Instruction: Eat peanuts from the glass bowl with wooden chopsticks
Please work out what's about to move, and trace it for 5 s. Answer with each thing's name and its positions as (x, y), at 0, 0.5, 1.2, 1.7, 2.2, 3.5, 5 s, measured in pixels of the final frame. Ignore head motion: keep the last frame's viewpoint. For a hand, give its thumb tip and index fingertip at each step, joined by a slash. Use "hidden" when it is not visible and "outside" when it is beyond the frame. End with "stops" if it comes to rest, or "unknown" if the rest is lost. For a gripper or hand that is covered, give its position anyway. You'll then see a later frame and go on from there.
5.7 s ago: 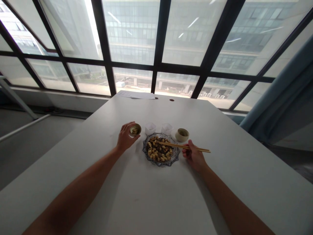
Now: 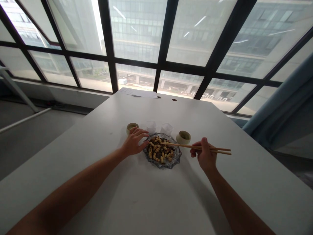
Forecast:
pair of wooden chopsticks: (197, 148) (197, 150) (197, 149) (197, 151) (192, 149) (192, 148) (190, 148)
green ceramic teacup: (133, 129) (133, 129) (135, 131) (134, 130) (134, 130) (139, 132) (130, 127)
left hand: (148, 141)/(150, 138) (148, 141)/(149, 139) (141, 134)/(137, 124) (140, 133)/(130, 122) (139, 135)/(131, 124) (141, 137)/(139, 124) (149, 128)/(155, 118)
right hand: (204, 138)/(193, 147) (202, 140)/(193, 149) (205, 139)/(194, 148) (193, 143)/(189, 151) (199, 140)/(193, 149) (202, 140)/(194, 149) (200, 139)/(191, 147)

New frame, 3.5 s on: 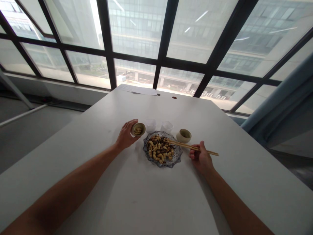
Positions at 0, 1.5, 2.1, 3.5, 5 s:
pair of wooden chopsticks: (192, 147) (190, 146) (193, 140) (186, 146) (194, 146)
green ceramic teacup: (138, 130) (129, 125) (129, 125) (132, 127) (133, 129)
left hand: (140, 135)/(138, 121) (149, 126)/(155, 115) (151, 129)/(157, 117) (137, 131)/(129, 118) (137, 132)/(129, 122)
right hand: (202, 139)/(194, 147) (200, 137)/(191, 145) (204, 136)/(191, 138) (185, 141)/(182, 147) (195, 136)/(187, 145)

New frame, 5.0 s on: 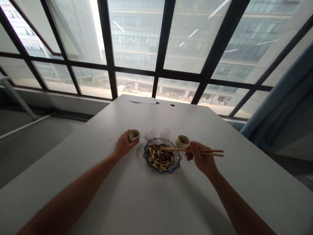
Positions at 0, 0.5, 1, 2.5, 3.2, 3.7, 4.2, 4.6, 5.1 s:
pair of wooden chopsticks: (192, 151) (188, 155) (188, 155) (185, 152) (185, 152) (185, 152) (200, 145) (208, 146) (209, 146)
left hand: (138, 140)/(130, 130) (138, 140)/(131, 130) (139, 140)/(132, 130) (137, 139)/(130, 129) (153, 136)/(151, 125) (146, 134)/(153, 124) (160, 133)/(156, 124) (167, 137)/(167, 124) (165, 135)/(166, 122)
right hand: (191, 141)/(186, 151) (185, 147)/(182, 155) (185, 147)/(181, 154) (194, 143)/(188, 152) (194, 143)/(187, 151) (193, 142)/(187, 151) (214, 140)/(203, 145) (216, 139)/(204, 144) (218, 140)/(204, 143)

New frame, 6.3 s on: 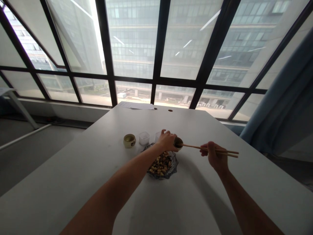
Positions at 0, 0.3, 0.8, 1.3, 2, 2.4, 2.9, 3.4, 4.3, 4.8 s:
pair of wooden chopsticks: (207, 149) (216, 148) (191, 158) (179, 156) (175, 159) (179, 160) (178, 155) (181, 153) (173, 160) (177, 157)
left hand: (179, 151)/(177, 139) (178, 154)/(174, 141) (160, 146)/(160, 134) (139, 149)/(143, 139) (134, 142)/(128, 132) (135, 144)/(131, 134) (135, 144)/(130, 134) (136, 144)/(130, 136) stops
right hand: (211, 141)/(203, 147) (226, 137)/(210, 146) (194, 144)/(189, 157) (177, 149)/(175, 156) (172, 154)/(171, 162) (182, 148)/(177, 160) (181, 145)/(176, 155) (185, 143)/(179, 153) (174, 153)/(170, 160) (181, 149)/(175, 156)

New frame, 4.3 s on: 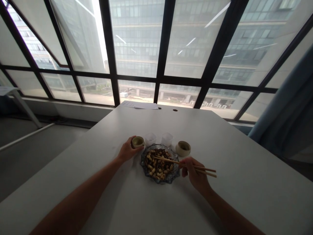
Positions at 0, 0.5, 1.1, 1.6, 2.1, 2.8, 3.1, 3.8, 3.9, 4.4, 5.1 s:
pair of wooden chopsticks: (185, 164) (189, 162) (188, 164) (188, 162) (191, 160) (188, 160) (191, 160) (193, 158) (195, 156) (195, 156) (173, 144)
green ceramic teacup: (138, 143) (138, 142) (138, 143) (139, 144) (137, 142) (134, 142) (133, 141) stops
right hand: (186, 158)/(181, 164) (194, 153)/(185, 160) (188, 155)/(183, 162) (195, 151)/(190, 160) (198, 154)/(193, 159) (198, 150)/(192, 159) (199, 149)/(192, 158) (202, 148)/(194, 157) (206, 147)/(197, 156) (209, 147)/(198, 155) (170, 141)/(170, 145)

